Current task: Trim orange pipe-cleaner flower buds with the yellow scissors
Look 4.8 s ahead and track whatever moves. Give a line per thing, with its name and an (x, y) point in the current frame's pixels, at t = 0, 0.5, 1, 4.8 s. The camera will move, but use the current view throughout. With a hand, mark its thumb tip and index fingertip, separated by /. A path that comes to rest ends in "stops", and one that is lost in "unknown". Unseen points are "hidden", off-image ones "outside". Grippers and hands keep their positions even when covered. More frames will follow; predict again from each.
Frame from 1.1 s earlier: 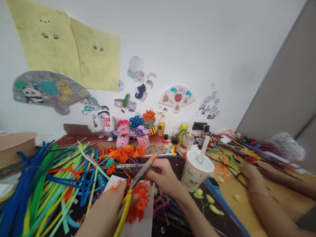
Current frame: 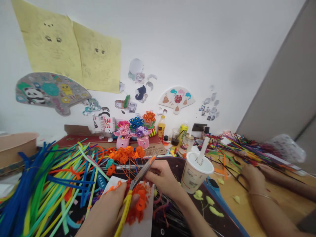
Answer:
yellow-handled scissors: (132, 186) (133, 185) (132, 183) (99, 172)
orange pipe-cleaner flower bud with stem: (142, 194) (142, 194) (143, 193) (149, 188)
left hand: (131, 196)/(130, 200) (130, 194)/(130, 198) (133, 191)/(128, 199) (84, 181)/(90, 166)
right hand: (145, 174)/(139, 181) (146, 173)/(143, 181) (146, 170)/(147, 178) (155, 158)/(156, 168)

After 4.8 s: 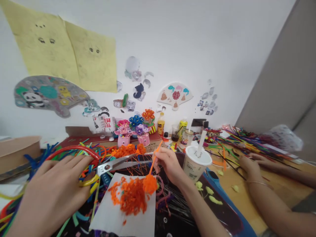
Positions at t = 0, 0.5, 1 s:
yellow-handled scissors: (102, 169) (128, 159) (124, 161)
orange pipe-cleaner flower bud with stem: (150, 181) (135, 210) (132, 179)
left hand: (88, 178)/(93, 164) (142, 157)/(138, 176) (135, 159)/(133, 166)
right hand: (154, 153)/(156, 163) (142, 177)/(143, 185) (144, 161)/(147, 173)

